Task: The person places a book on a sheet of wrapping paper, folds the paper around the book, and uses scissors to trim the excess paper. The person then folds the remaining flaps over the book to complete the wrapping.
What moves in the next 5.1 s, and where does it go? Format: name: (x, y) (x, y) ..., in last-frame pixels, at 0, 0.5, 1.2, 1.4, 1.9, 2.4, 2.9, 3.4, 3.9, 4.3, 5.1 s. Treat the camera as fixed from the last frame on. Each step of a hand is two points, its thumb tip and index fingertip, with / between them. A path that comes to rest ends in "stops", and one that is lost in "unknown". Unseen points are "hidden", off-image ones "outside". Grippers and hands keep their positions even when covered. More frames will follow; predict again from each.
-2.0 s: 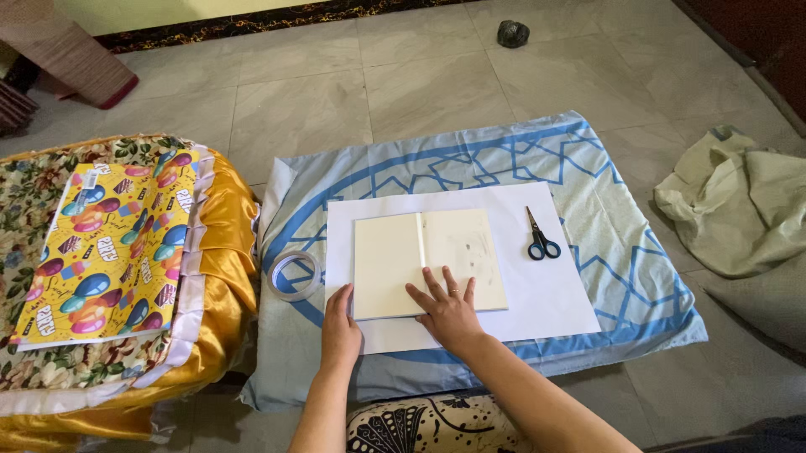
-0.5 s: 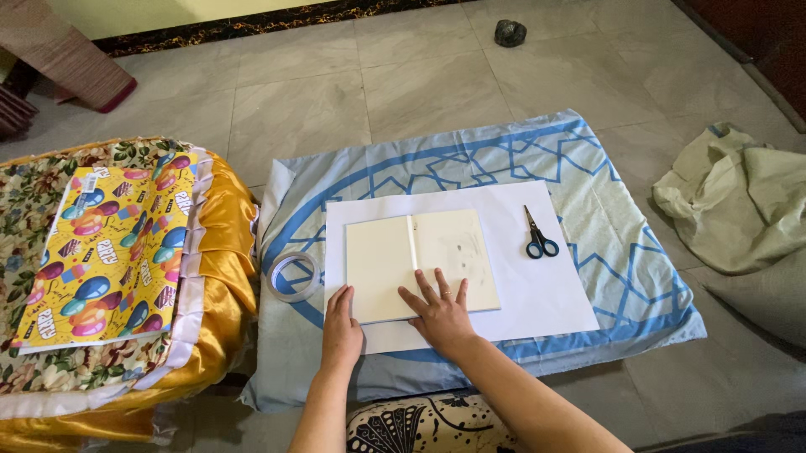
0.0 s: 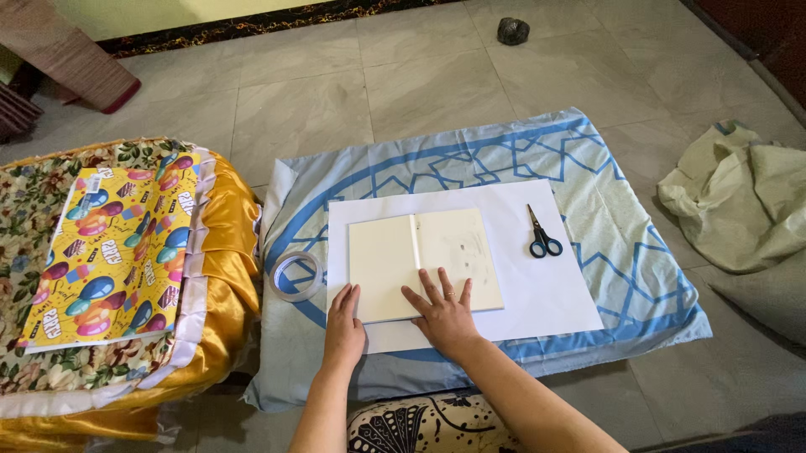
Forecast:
black-handled scissors: (542, 237) (542, 237) (542, 237) (542, 237) (542, 237) (542, 237) (555, 233) (622, 242) stops
left hand: (352, 320)/(356, 287) (358, 318)/(360, 287) (363, 319)/(365, 286) (363, 319)/(364, 286) (364, 319)/(365, 286) (398, 303)/(402, 270) (498, 306)/(505, 281) (501, 308)/(506, 284) (501, 311)/(508, 284) (500, 311)/(509, 285) (495, 287)/(502, 269)
right hand: (415, 322)/(404, 288) (416, 323)/(405, 289) (420, 322)/(409, 287) (421, 321)/(409, 287) (419, 321)/(411, 285) (509, 259)/(512, 244) (544, 261)/(542, 246) (592, 270)/(596, 256) (564, 280)/(573, 272) (541, 287)/(554, 257) (503, 280)/(516, 245)

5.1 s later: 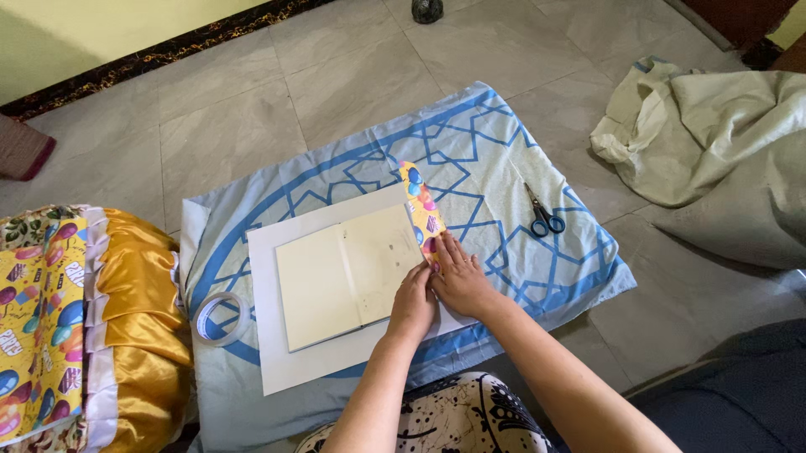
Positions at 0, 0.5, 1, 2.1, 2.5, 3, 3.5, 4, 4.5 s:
right hand: (433, 274)/(441, 236) (430, 278)/(439, 241) (430, 267)/(439, 240) (435, 259)/(438, 226) (434, 249)/(438, 214) (432, 250)/(427, 217) (435, 234)/(432, 199) (433, 212)/(430, 180) (421, 198)/(425, 168)

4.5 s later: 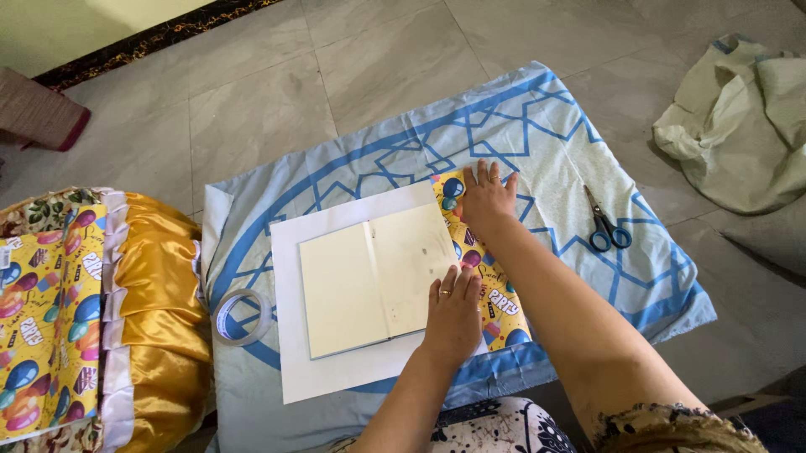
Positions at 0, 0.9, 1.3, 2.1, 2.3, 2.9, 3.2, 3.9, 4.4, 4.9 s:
left hand: (474, 308)/(475, 276) (476, 309)/(472, 278) (490, 332)/(476, 289) (477, 331)/(476, 289) (479, 330)/(475, 288) (492, 330)/(474, 284) (493, 323)/(476, 277) (463, 322)/(451, 272) stops
right hand: (461, 201)/(468, 167) (515, 307)/(507, 273) (523, 340)/(512, 306) (536, 356)/(531, 335) (530, 349)/(530, 336) (507, 297)/(519, 283) (508, 282)/(515, 277) (490, 324)/(497, 291) (486, 278)/(472, 245) (467, 253)/(471, 221)

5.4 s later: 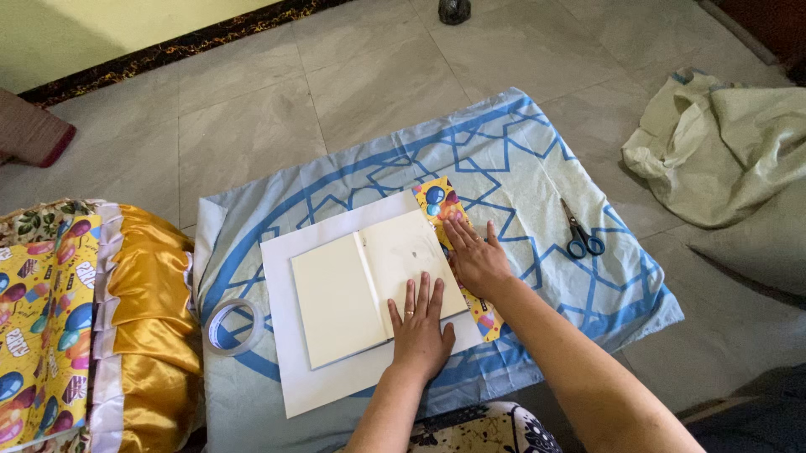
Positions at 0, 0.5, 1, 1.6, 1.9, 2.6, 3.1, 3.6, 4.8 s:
open book with cream pages: (373, 286) (373, 286) (373, 286) (369, 286) (353, 290) stops
left hand: (448, 329)/(437, 280) (449, 328)/(438, 280) (449, 326)/(437, 277) (447, 260)/(417, 211) (435, 262)/(402, 215) (430, 264)/(415, 227) (430, 264)/(415, 226) (432, 264)/(417, 227) (440, 285)/(424, 246)
right hand: (451, 254)/(448, 219) (452, 243)/(453, 213) (457, 210)/(455, 179) (453, 253)/(445, 215) (452, 246)/(445, 214) (435, 237)/(436, 209) (434, 236)/(423, 210) (435, 219)/(433, 192) (476, 324)/(473, 290)

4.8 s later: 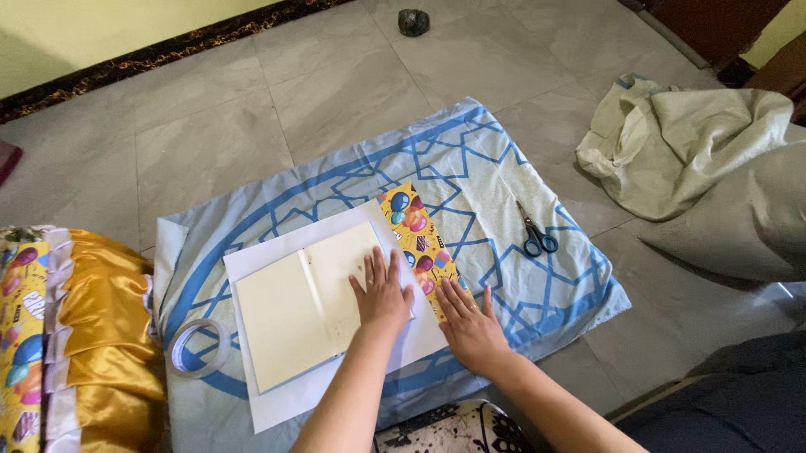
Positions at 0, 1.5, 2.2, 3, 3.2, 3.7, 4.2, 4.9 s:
left hand: (409, 289)/(391, 252) (436, 342)/(440, 317) (450, 344)/(443, 322) (450, 345)/(440, 314) (451, 343)/(441, 313) (453, 344)/(441, 312) (449, 341)/(433, 305) (449, 352)/(451, 325)
right hand: (445, 324)/(440, 291) (460, 343)/(456, 332) (460, 322)/(449, 301) (425, 251)/(421, 227) (422, 236)/(419, 212) (412, 215)/(410, 192) (427, 285)/(426, 249) (471, 331)/(459, 300)

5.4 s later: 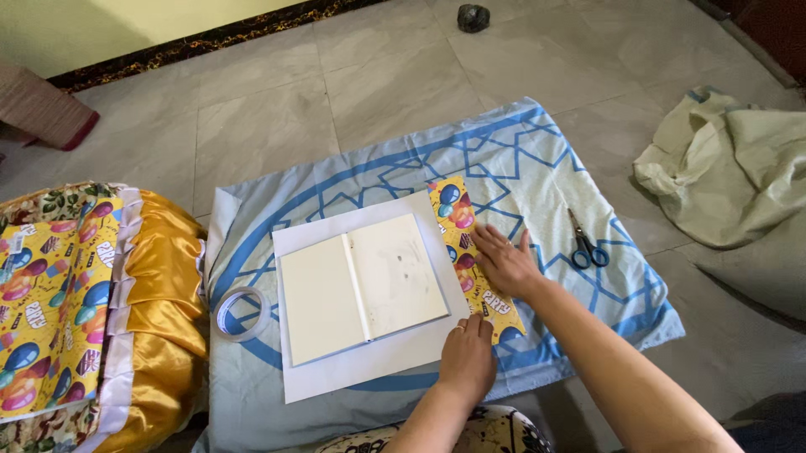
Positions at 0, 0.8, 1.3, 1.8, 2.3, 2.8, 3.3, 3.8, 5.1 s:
open book with cream pages: (358, 286) (358, 286) (358, 286) (358, 286) (358, 286) (358, 286) (358, 286) (358, 286) (357, 249)
wrapping paper sheet, white back and yellow balloon print: (390, 282) (390, 283) (388, 286) (390, 291) (391, 292) (391, 292) (387, 288) (391, 293) (410, 285)
black-handled scissors: (583, 244) (583, 244) (583, 244) (583, 244) (581, 247) (581, 245) (544, 299) (523, 288) (561, 284)
left hand: (484, 355)/(485, 329) (483, 348)/(485, 326) (473, 347)/(480, 325) (472, 347)/(476, 317) (466, 354)/(478, 318) (487, 358)/(474, 309) (478, 308)/(466, 295) (495, 297)/(503, 287) (364, 287)/(372, 293)
right hand: (479, 259)/(475, 233) (452, 210)/(453, 186) (481, 311)/(479, 276) (512, 380)/(504, 344) (578, 261)/(580, 252) (582, 263)/(597, 250) (552, 304)/(543, 292) (523, 306)/(532, 286) (556, 302)/(570, 287)

